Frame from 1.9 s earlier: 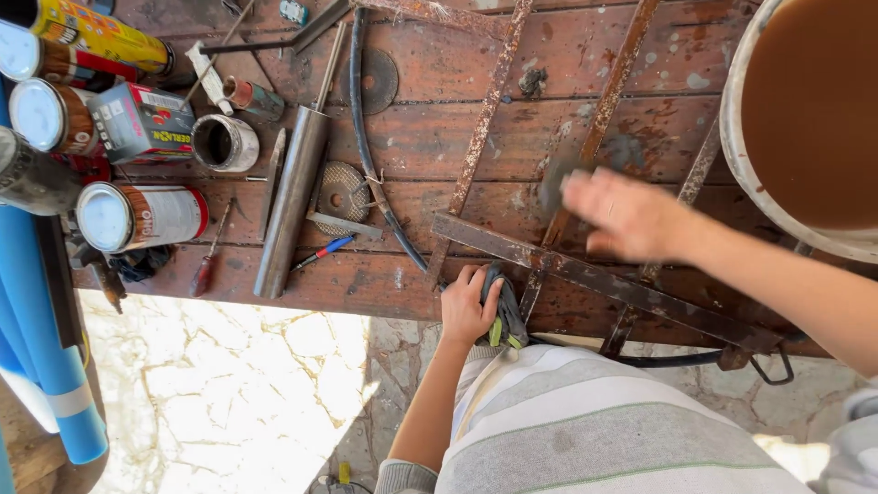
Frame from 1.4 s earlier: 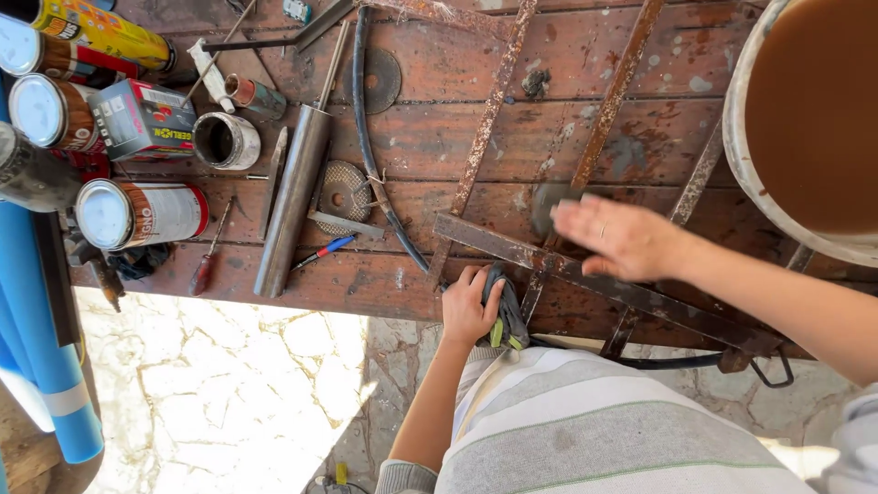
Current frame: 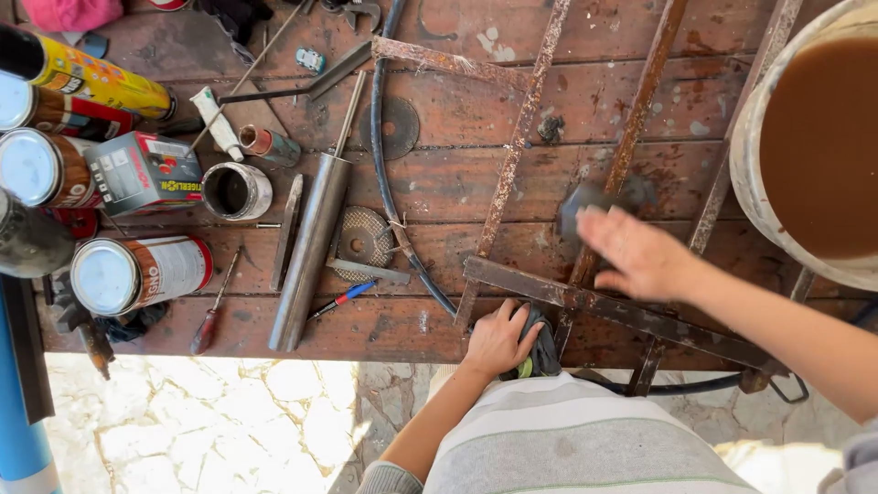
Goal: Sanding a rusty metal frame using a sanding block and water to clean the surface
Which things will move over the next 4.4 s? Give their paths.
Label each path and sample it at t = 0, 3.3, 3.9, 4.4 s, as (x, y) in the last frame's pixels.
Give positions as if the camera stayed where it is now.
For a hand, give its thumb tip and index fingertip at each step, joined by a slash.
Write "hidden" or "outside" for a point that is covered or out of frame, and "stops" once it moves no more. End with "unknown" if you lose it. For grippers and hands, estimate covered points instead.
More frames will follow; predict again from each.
dark piece of sandpaper: (587, 213) hidden (698, 1) hidden
right hand: (589, 280)/(575, 224) (590, 5)/outside (586, 25)/outside unknown

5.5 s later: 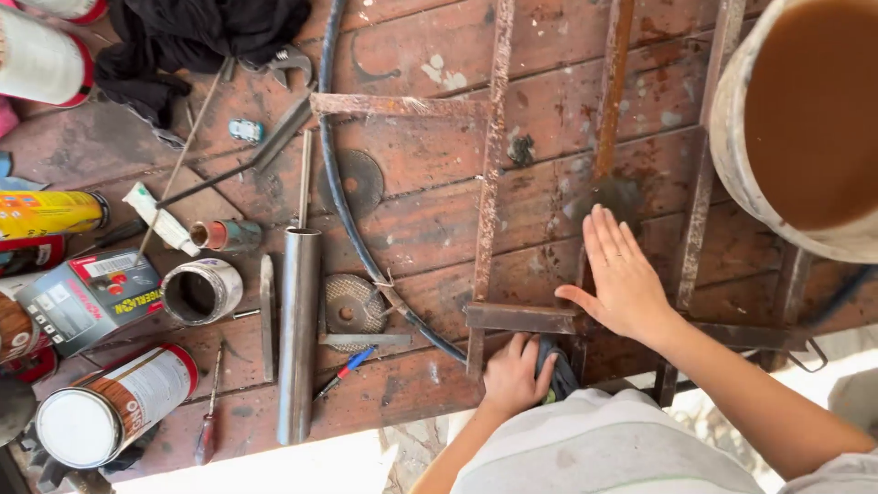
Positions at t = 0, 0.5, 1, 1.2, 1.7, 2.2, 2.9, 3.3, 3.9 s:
dark piece of sandpaper: (608, 203) (604, 157) (613, 122) (580, 260) (588, 234) (592, 261) (588, 259) (601, 214) (579, 279)
right hand: (555, 275)/(590, 202) (565, 236)/(594, 159) (590, 231)/(589, 155) (608, 324)/(580, 257) (613, 308)/(587, 248) (623, 318)/(585, 266) (614, 311)/(581, 267) (622, 298)/(586, 249) (619, 328)/(583, 283)

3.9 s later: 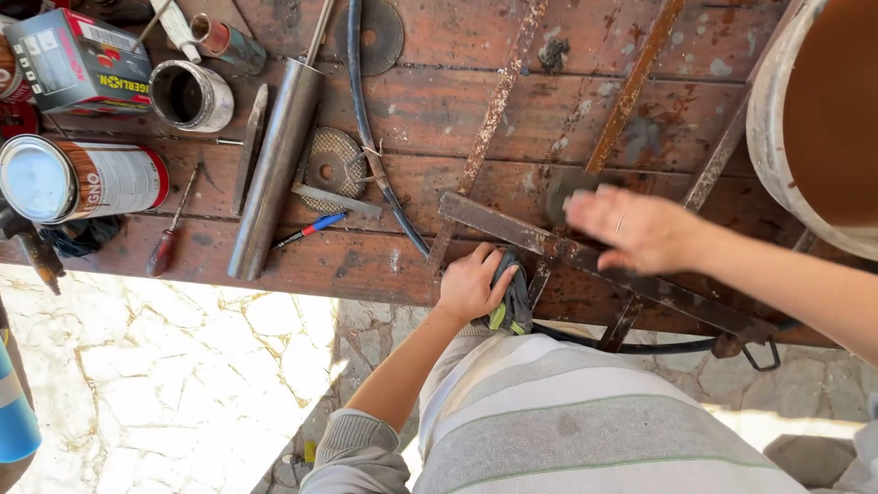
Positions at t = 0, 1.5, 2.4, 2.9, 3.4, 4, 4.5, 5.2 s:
dark piece of sandpaper: (572, 196) (645, 71) (661, 25) (659, 19) outside outside outside hidden
grey rag with yellow-green trim: (509, 294) (511, 293) (511, 293) (511, 294) (485, 321) (399, 364) (627, 232) (598, 140)
left hand: (515, 269)/(505, 251) (517, 269)/(504, 258) (515, 272)/(507, 252) (514, 271)/(505, 255) (469, 322)/(466, 292) (409, 440)/(393, 390) (522, 304)/(522, 262) (490, 239)/(482, 194)
right hand: (595, 257)/(574, 201) (602, 169)/(607, 101) (614, 95)/(634, 37) (670, 84)/(668, 31) outside (590, 286)/(536, 236) (667, 218)/(669, 189) (561, 120)/(633, 97)

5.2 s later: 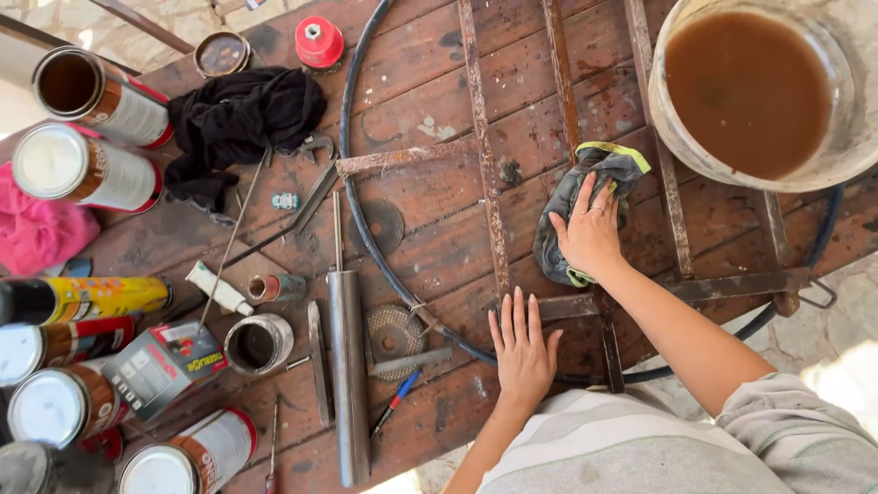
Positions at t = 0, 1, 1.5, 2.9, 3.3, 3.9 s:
grey rag with yellow-green trim: (587, 213) (587, 207) (586, 205) (567, 37) (576, 110) (590, 228)

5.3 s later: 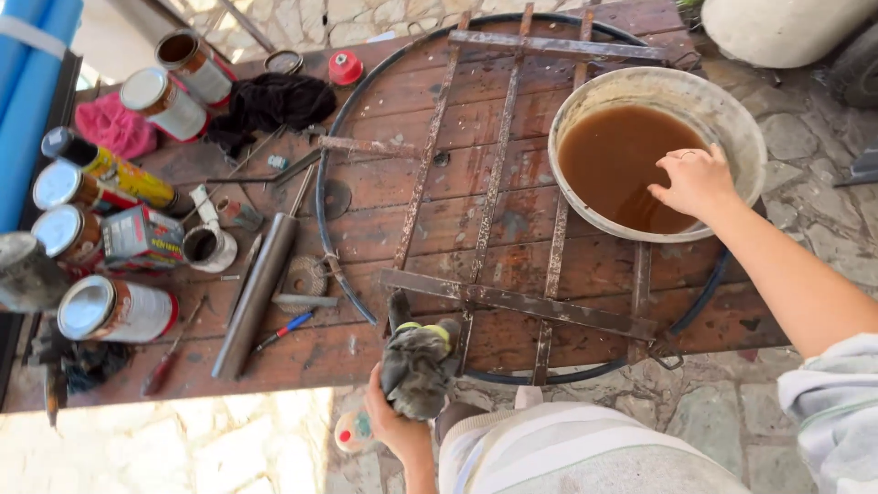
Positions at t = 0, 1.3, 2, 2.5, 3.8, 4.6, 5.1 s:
dark piece of sandpaper: hidden (678, 102) (534, 180) (469, 246) (466, 251) stops
grey rag with yellow-green trim: (417, 364) (443, 363) (396, 349) (404, 336) (401, 324) (404, 325) (396, 324)
left hand: (404, 387)/(377, 368) (452, 384)/(413, 358) (382, 365)/(350, 345) (390, 348)/(367, 313) (372, 324)/(358, 308) (378, 326)/(361, 308) (367, 331)/(355, 306)
right hand: (648, 188)/(656, 166) (700, 78)/(706, 78) (569, 168)/(572, 165) (493, 260)/(484, 233) (490, 267)/(463, 250) (512, 271)/(504, 231) (516, 271)/(471, 263)

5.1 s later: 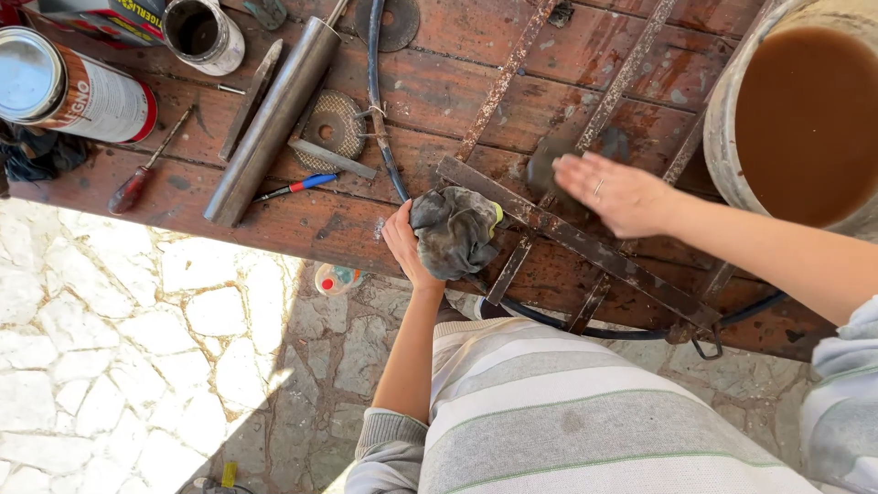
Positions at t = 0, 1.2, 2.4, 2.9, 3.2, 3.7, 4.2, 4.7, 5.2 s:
dark piece of sandpaper: (554, 169) (553, 183) (572, 150) (553, 176) (551, 172) (567, 156) (553, 183) (549, 185) (570, 155)

